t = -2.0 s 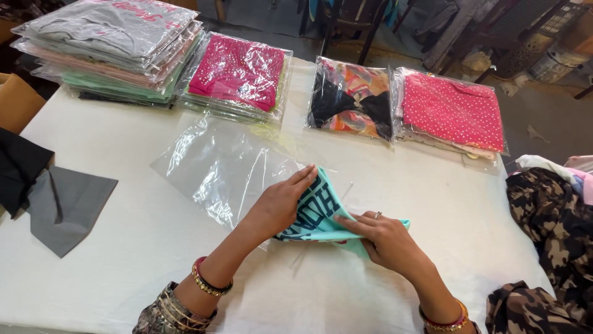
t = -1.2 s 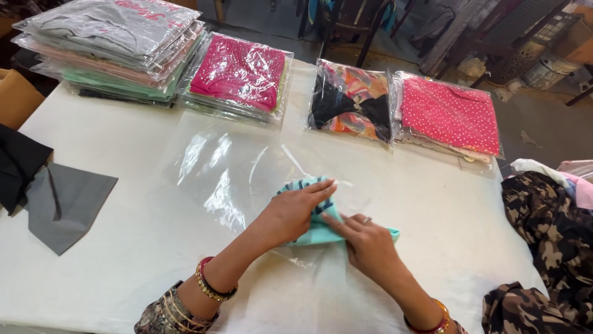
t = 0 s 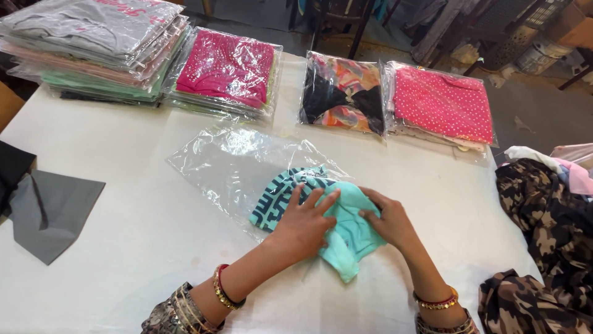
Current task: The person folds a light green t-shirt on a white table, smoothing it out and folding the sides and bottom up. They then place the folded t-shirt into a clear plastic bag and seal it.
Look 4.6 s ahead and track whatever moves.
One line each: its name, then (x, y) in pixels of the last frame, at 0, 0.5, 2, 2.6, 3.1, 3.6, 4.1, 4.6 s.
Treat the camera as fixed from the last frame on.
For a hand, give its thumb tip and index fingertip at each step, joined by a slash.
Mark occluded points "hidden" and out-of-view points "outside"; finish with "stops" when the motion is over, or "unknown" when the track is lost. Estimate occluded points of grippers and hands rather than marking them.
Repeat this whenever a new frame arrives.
light green printed t-shirt: (332, 215) (326, 232) (338, 216) (328, 217) (317, 232) (319, 230) (291, 208) (259, 185)
clear plastic bag: (252, 181) (255, 181) (252, 181) (247, 178) stops
left hand: (322, 243)/(335, 219) (310, 224)/(320, 213) (300, 222)/(312, 194) (300, 221)/(316, 191) (297, 219)/(311, 192) (296, 219)/(312, 188) (301, 216)/(312, 185) (299, 212)/(312, 181)
right hand: (360, 213)/(359, 188) (332, 221)/(332, 202) (297, 250)/(296, 209) (296, 254)/(292, 245) (310, 204)/(303, 185) (291, 182)/(285, 163) (273, 164)/(267, 157) (243, 146)/(238, 140)

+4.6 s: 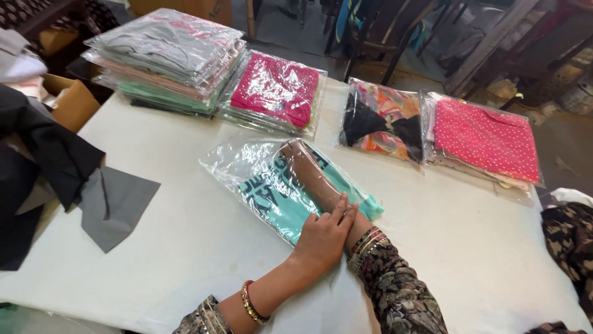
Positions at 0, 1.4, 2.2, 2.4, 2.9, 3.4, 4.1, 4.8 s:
light green printed t-shirt: (295, 199) (282, 190) (285, 216) (281, 217) (277, 213) (273, 207) (274, 201) (271, 200)
clear plastic bag: (283, 190) (287, 193) (282, 211) (279, 212) (278, 209) (277, 205) (286, 207) (287, 208)
left hand: (337, 230)/(352, 200) (347, 234)/(362, 202) (350, 250)/(361, 208) (348, 249)/(359, 208) (348, 248)/(362, 207) (349, 245)/(364, 212) (363, 240)/(367, 218) (360, 239)/(363, 229)
right hand: (284, 160)/(279, 154) (289, 154)/(284, 139) (278, 190)/(260, 173) (280, 190)/(256, 171) (264, 182)/(245, 164) (248, 205)/(235, 180) (286, 200)/(281, 170) (266, 234)/(247, 197)

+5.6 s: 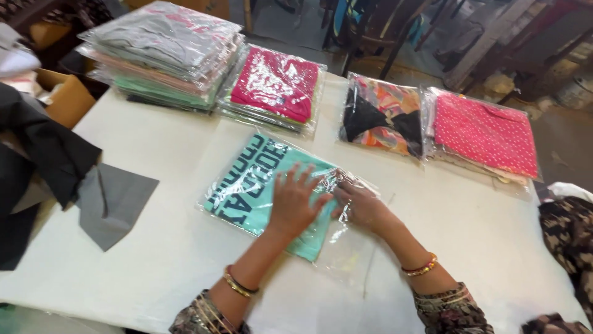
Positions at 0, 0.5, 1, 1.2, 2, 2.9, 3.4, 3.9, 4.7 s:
light green printed t-shirt: (269, 193) (274, 191) (276, 192) (278, 193) (298, 201) (294, 198) (354, 211) (319, 219) (319, 230)
clear plastic bag: (289, 202) (292, 198) (290, 201) (293, 203) (306, 225) (305, 221) (354, 215) (319, 214) (321, 222)
left hand: (330, 195)/(324, 173) (313, 195)/(302, 165) (289, 196)/(271, 161) (274, 215)/(257, 176) (296, 189)/(285, 159) (274, 273)/(265, 241) (253, 212)/(257, 198) (264, 155)/(271, 146) (274, 165)/(273, 161)
right hand: (334, 214)/(331, 187) (349, 204)/(336, 179) (362, 179)/(364, 160) (367, 189)/(364, 170) (326, 208)/(324, 176) (368, 231)/(355, 208) (459, 183)/(463, 184) (371, 160)/(367, 150) (357, 165)/(358, 162)

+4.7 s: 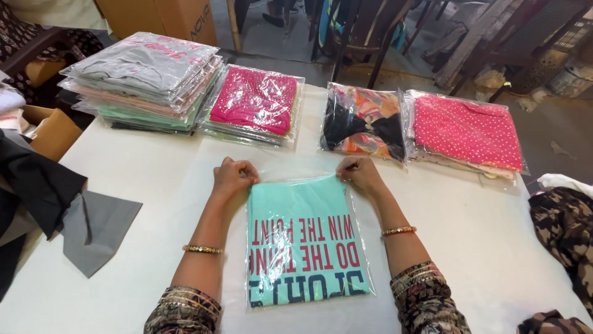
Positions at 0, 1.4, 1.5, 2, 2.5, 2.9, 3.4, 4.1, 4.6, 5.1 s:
light green printed t-shirt: (304, 241) (306, 241) (306, 241) (306, 240) (304, 182) (292, 210) (291, 203) (292, 207) (290, 210) (289, 204)
clear plastic bag: (306, 234) (307, 241) (308, 241) (308, 240) (304, 182) (292, 210) (291, 203) (292, 207) (290, 210) (289, 204)
left hand: (255, 181)/(254, 176) (246, 182)/(250, 190) (257, 192)/(248, 190) (258, 200)/(260, 184) (259, 230)/(264, 232) (240, 259)/(256, 247) (299, 214)/(293, 184) (292, 179)/(292, 156) (290, 185)/(288, 164) (266, 271)/(283, 226)
right hand: (337, 175)/(338, 171) (350, 185)/(343, 183) (340, 184)/(344, 182) (343, 193)/(347, 180) (365, 230)/(366, 234) (361, 244)/(355, 240) (297, 228)/(299, 194) (294, 185)/(296, 159) (293, 186)/(296, 165) (321, 276)/(306, 230)

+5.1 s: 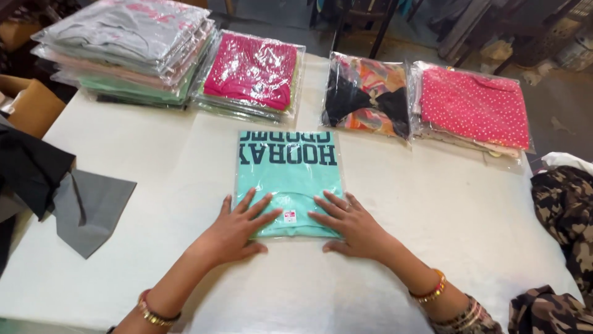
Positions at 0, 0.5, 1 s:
left hand: (267, 251)/(283, 207) (242, 222)/(237, 196) (236, 205)/(233, 185)
right hand: (322, 256)/(307, 211) (350, 222)/(351, 204) (336, 221)/(334, 197)

